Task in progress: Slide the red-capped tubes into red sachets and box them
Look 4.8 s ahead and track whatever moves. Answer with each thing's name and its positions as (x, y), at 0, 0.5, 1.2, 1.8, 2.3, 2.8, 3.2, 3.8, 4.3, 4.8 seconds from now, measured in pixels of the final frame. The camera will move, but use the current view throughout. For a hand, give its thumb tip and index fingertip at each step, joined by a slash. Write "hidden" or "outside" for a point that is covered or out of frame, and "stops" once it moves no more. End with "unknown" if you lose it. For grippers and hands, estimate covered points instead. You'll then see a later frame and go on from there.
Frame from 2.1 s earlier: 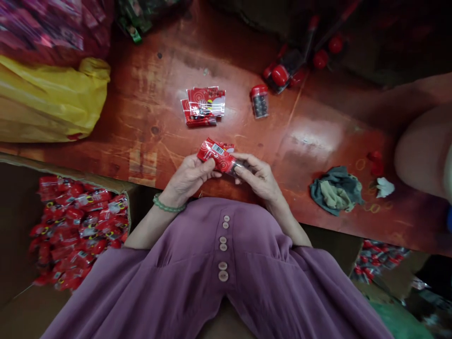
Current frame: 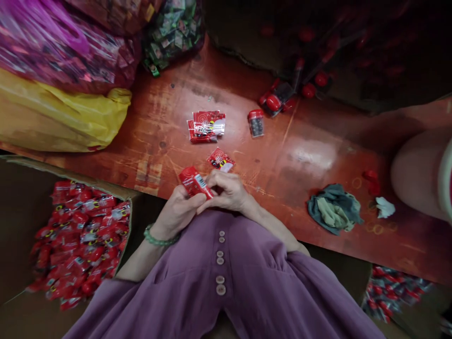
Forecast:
red-capped clear tube: (256, 123) (256, 123) (256, 123) (261, 129) (258, 185) (250, 190) (246, 184) (244, 173) (237, 170) (238, 166)
red printed sachet: (221, 160) (218, 160) (231, 165) (229, 163) (232, 170) (237, 175) (236, 179) (228, 161) (216, 155) (223, 149)
right hand: (196, 214)/(205, 196) (222, 176)/(220, 165) (244, 152)/(240, 151) (257, 131)/(258, 118) (260, 179)/(248, 172) (249, 185)/(236, 173) (243, 179)/(237, 176) (247, 164)/(238, 162) (235, 176)/(235, 166) (235, 174)/(241, 157)

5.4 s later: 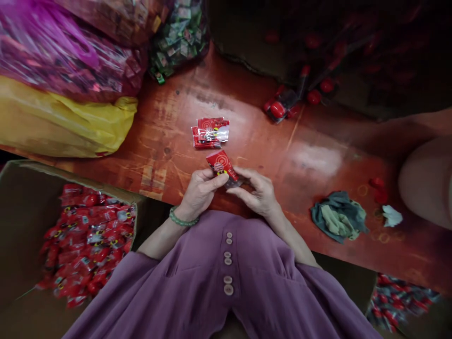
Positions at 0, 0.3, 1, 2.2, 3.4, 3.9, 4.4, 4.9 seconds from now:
red printed sachet: (221, 166) (219, 175) hidden hidden hidden hidden hidden hidden
red printed sachet: hidden hidden (212, 134) (211, 136) (243, 166) (245, 178) (245, 177) (237, 168)
red-capped clear tube: hidden hidden hidden (262, 135) (259, 150) stops
left hand: (231, 176)/(233, 175) (229, 188)/(232, 185) unknown
right hand: (226, 193)/(228, 170) (223, 198)/(223, 184) (225, 143)/(218, 137) (267, 151)/(258, 135) (263, 178)/(262, 173) (255, 178)/(251, 175) (254, 186)/(253, 177) (257, 173)/(254, 175)

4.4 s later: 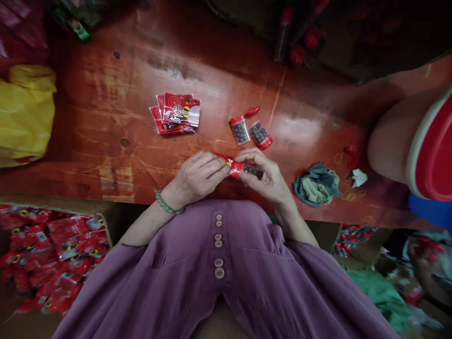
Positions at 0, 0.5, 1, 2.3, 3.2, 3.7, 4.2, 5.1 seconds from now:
red-capped clear tube: (246, 170) (241, 174) (222, 160) (221, 144) (215, 146) (214, 143) (213, 138) (208, 165)
red printed sachet: (226, 164) (215, 156) (202, 147) (201, 125) (194, 134) (196, 127) (198, 123) (201, 153)
left hand: (226, 173)/(230, 171) (230, 172)/(241, 167) (217, 155)/(222, 160) (215, 138)/(219, 145) (208, 132)/(208, 131) (211, 129)/(214, 133) (209, 133)/(213, 146) (214, 158)/(214, 163)
right hand: (237, 174)/(235, 163) (239, 158)/(236, 161) (229, 154)/(223, 149) (220, 150)/(224, 147) (216, 154)/(218, 147) (213, 149)/(216, 144) (213, 145)/(217, 140) (209, 176)/(207, 164)

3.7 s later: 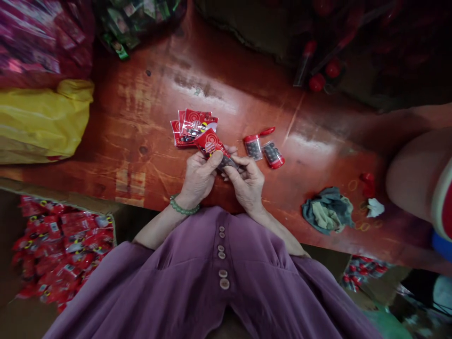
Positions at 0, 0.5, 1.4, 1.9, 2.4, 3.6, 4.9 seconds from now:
red-capped clear tube: (227, 160) (227, 156) (219, 181) (158, 201) (188, 196) hidden hidden
red printed sachet: (211, 144) (214, 141) (214, 170) (150, 197) (186, 196) hidden hidden
red-capped clear tube: (253, 147) (253, 147) (253, 147) (253, 147) (253, 147) (246, 159) (237, 182)
left hand: (227, 149)/(228, 150) (224, 152)/(225, 162) (226, 178)/(225, 180) (177, 201)/(183, 194) (199, 205)/(204, 199) unknown
right hand: (225, 166)/(228, 160) (225, 162)/(230, 157) (218, 192)/(218, 180) (232, 181)/(237, 160) (188, 204)/(171, 198) (236, 164)/(241, 154) (241, 180)/(231, 186)

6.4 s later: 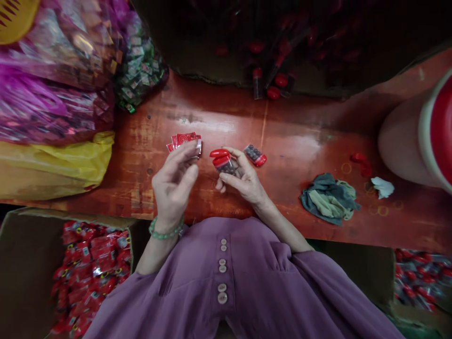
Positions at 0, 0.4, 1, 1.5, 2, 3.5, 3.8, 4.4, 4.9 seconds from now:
red-capped clear tube: (225, 165) (228, 161) (207, 162) (202, 161) (212, 161) (231, 153) (228, 157) (229, 163) (226, 168)
red printed sachet: hidden hidden hidden hidden hidden (174, 135) (191, 143) (183, 147) (181, 147)
right hand: (219, 175)/(223, 149) (225, 167)/(226, 153) (218, 159)/(217, 146) (201, 180)/(204, 153) (214, 185)/(212, 150) (240, 152)/(232, 142) (228, 156)/(227, 149) (225, 166)/(228, 149) (222, 169)/(224, 156)

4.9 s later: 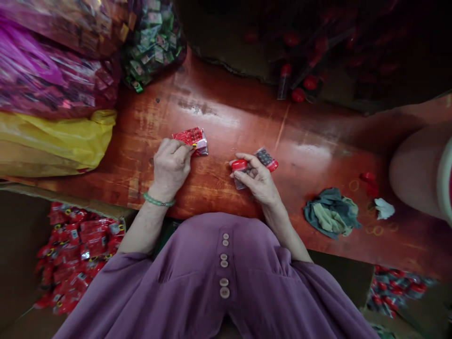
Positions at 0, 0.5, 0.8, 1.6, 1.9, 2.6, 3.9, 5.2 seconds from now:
red-capped clear tube: (240, 173) (245, 172) (242, 175) (248, 176) (240, 192) (235, 183) (224, 173) (221, 174)
red printed sachet: (191, 140) (191, 136) (192, 136) (199, 152) (218, 178) (220, 177) (203, 161) (204, 160)
left hand: (191, 148)/(192, 152) (191, 145)/(192, 150) (189, 142)/(186, 149) (196, 154)/(196, 156) (213, 182)/(218, 180) (223, 188)/(231, 180) (216, 168)/(217, 173) (220, 169)/(220, 170)
right hand: (233, 172)/(236, 156) (237, 174)/(242, 158) (238, 177)/(241, 159) (250, 170)/(245, 161) (239, 186)/(228, 168) (233, 178)/(227, 172) (218, 178)/(217, 165) (220, 180)/(220, 164)

